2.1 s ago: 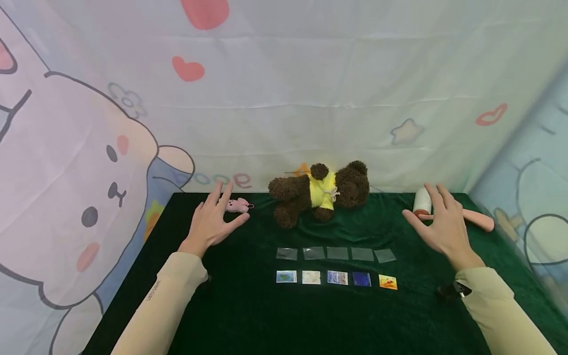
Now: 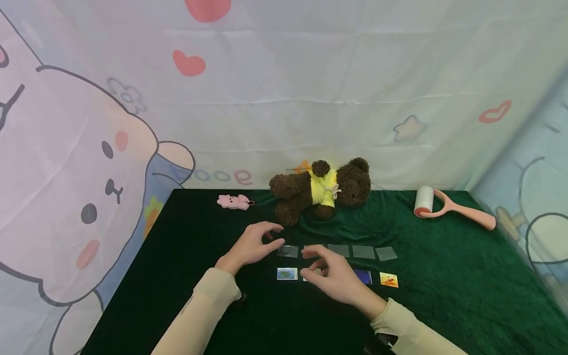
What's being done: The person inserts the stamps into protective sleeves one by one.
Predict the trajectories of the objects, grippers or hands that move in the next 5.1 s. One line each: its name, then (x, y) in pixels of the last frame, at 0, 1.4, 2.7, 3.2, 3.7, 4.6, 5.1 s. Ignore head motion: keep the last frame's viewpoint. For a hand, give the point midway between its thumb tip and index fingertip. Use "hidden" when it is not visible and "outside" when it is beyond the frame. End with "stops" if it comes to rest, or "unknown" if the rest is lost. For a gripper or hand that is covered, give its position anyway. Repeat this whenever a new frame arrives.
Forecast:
blue-green picture stamp: (287, 274) (287, 274) (294, 253) (309, 243) (313, 237) (319, 230) (320, 226)
clear plastic sleeve: (288, 251) (288, 251) (286, 251) (287, 250) (287, 248) (291, 237) (293, 232)
right hand: (299, 255) (288, 262) (300, 247) (309, 236) (314, 230) (320, 221) (321, 219)

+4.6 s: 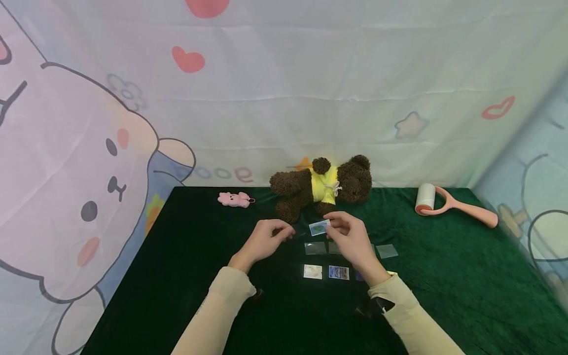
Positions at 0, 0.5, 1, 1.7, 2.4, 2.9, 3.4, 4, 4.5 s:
clear plastic sleeve: (291, 235) (294, 230) (300, 232) (299, 232) (298, 228) stops

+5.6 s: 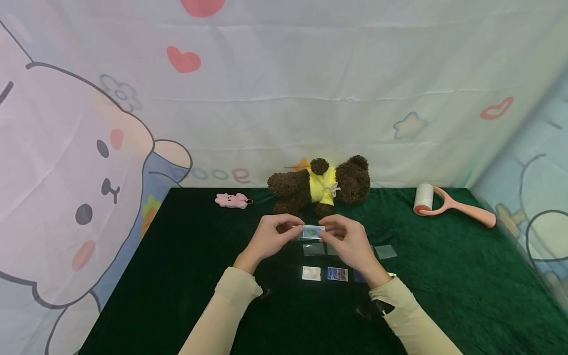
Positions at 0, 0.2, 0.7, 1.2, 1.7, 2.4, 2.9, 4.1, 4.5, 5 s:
blue-green picture stamp: (313, 232) (313, 232) (312, 231) (310, 232) (309, 233) (307, 236) (307, 242) (288, 243) (283, 248) (283, 254)
clear plastic sleeve: (300, 233) (300, 233) (300, 231) (302, 232) (305, 233) (306, 236) (306, 242) (288, 243) (283, 248) (283, 254)
left hand: (300, 224) (301, 223) (303, 229) (302, 228) (305, 229) (311, 233) (308, 233) (284, 233) (277, 237) (278, 243)
right hand: (315, 225) (316, 225) (316, 228) (316, 226) (315, 225) (314, 225) (311, 229) (317, 226) (313, 232) (309, 245)

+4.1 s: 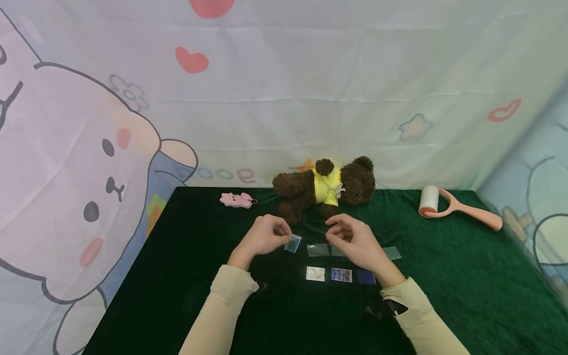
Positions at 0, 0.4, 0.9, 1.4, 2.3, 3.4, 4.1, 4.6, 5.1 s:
blue-green picture stamp: (293, 244) (287, 248) (287, 255) (291, 255) stops
clear plastic sleeve: (293, 244) (287, 248) (287, 255) (291, 255) stops
cream white stamp: (315, 273) (315, 273) (315, 273) (315, 273) (315, 273) (315, 277) (325, 262) (332, 243) (335, 236)
left hand: (288, 233) (281, 237) (282, 243) (287, 243) (300, 237) (303, 235) (305, 233) (314, 243) (313, 244)
right hand: (321, 226) (318, 233) (314, 245) (312, 254) (308, 263) (308, 266) (317, 251) (328, 235) (332, 231)

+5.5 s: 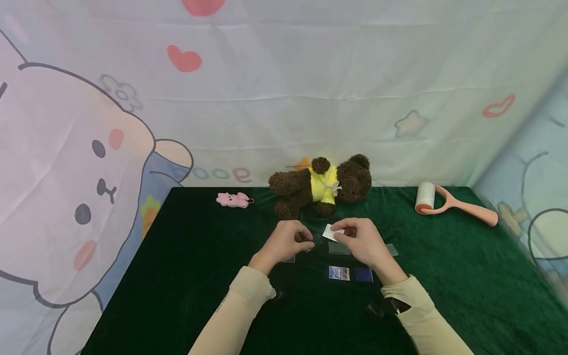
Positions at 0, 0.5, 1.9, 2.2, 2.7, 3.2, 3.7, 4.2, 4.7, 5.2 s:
clear plastic sleeve: (311, 244) (311, 238) stops
left hand: (309, 238) (305, 228) (305, 227) (306, 227) (306, 229) stops

